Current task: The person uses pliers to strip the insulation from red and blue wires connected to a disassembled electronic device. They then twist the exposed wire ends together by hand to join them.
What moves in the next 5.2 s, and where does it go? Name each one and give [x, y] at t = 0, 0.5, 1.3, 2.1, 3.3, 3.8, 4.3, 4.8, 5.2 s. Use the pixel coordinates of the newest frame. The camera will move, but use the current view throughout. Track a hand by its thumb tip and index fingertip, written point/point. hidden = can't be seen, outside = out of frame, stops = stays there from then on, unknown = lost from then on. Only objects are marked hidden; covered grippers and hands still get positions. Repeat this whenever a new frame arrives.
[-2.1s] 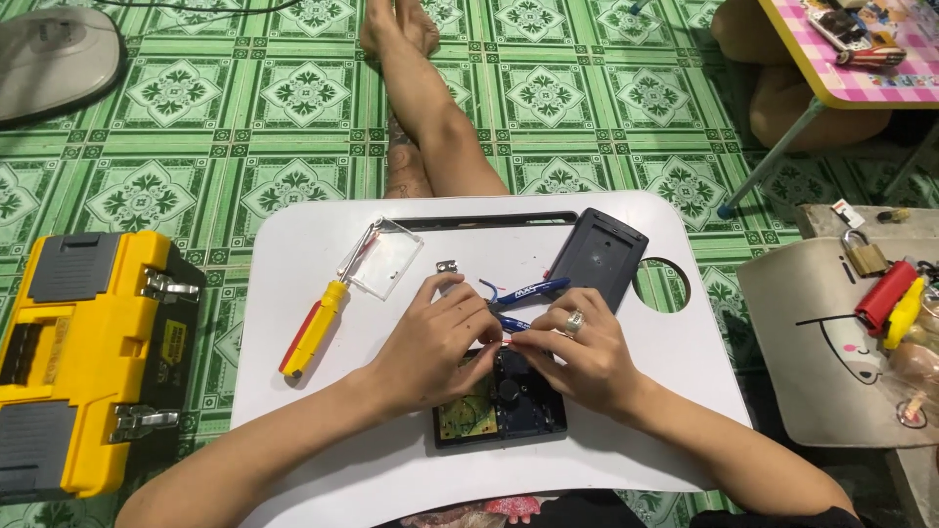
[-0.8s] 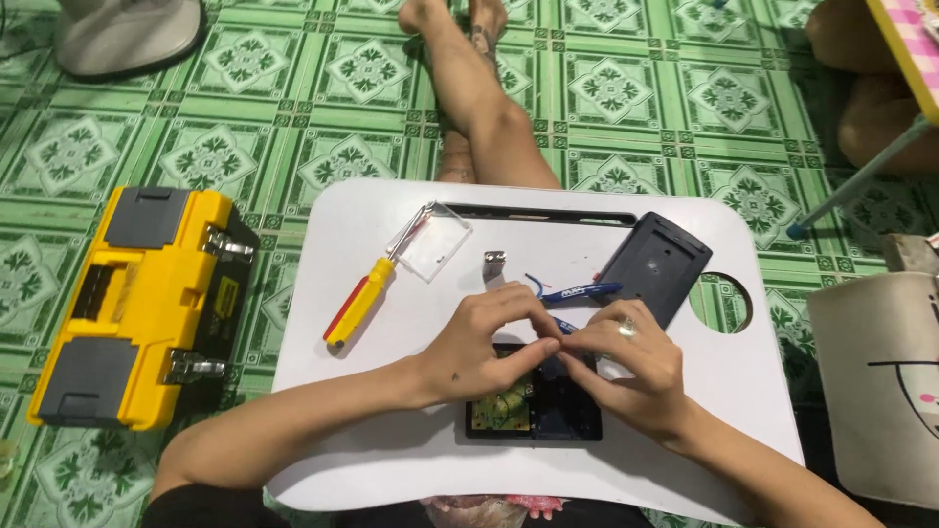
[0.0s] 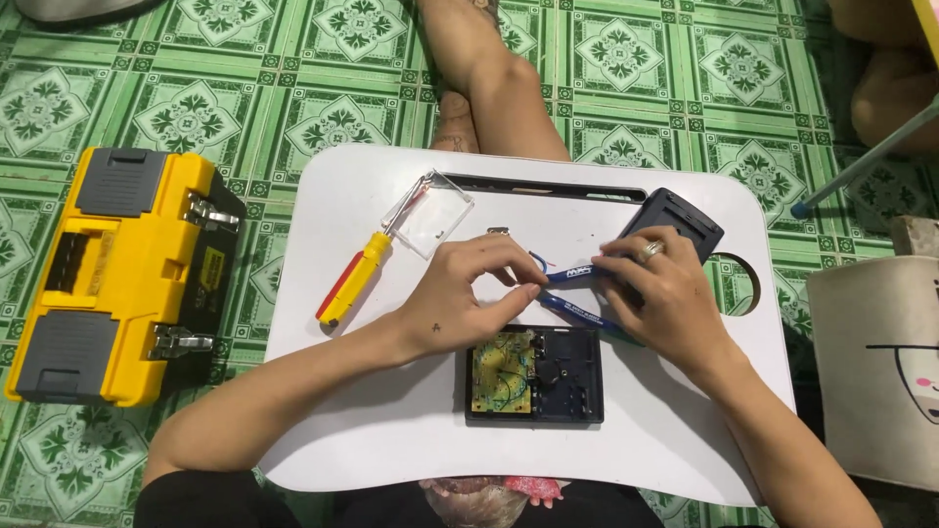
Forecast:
short blue wire: [540, 263] [532, 292] [533, 285] [533, 298] [536, 300] [540, 294] [535, 292] [557, 317] [555, 311]
blue-handled pliers: [566, 293] [556, 321] stops
left hand: [536, 289]/[549, 286] [530, 278]/[539, 275] [534, 277]/[542, 278] [537, 296]/[546, 295] [540, 301]/[545, 300] [544, 289]/[545, 289] [541, 298]/[541, 298] [555, 326]/[569, 314] [560, 323]/[567, 308]
right hand: [606, 276]/[598, 266] [605, 272]/[593, 268] [588, 283]/[590, 280] [583, 293]/[577, 294] [573, 292]/[567, 288] unknown

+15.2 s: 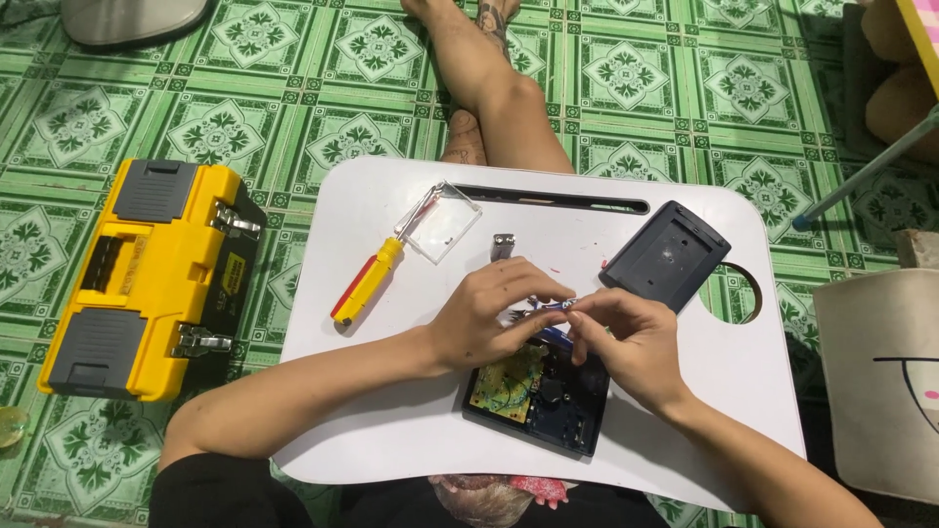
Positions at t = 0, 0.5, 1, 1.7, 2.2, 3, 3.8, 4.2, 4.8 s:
left hand: [568, 315]/[572, 302] [563, 314]/[565, 316] [561, 317]/[567, 311] [554, 318]/[558, 317] [559, 313]/[557, 321] [561, 322]/[559, 324] [551, 299]/[549, 302] [553, 296]/[554, 296] [549, 294]/[543, 297]
right hand: [572, 318]/[565, 314] [569, 325]/[564, 320] [568, 325]/[563, 314] [566, 326]/[562, 317] [568, 332]/[564, 315] [567, 336]/[567, 336] [567, 322]/[565, 312] [569, 318]/[563, 316] [566, 313]/[565, 309]

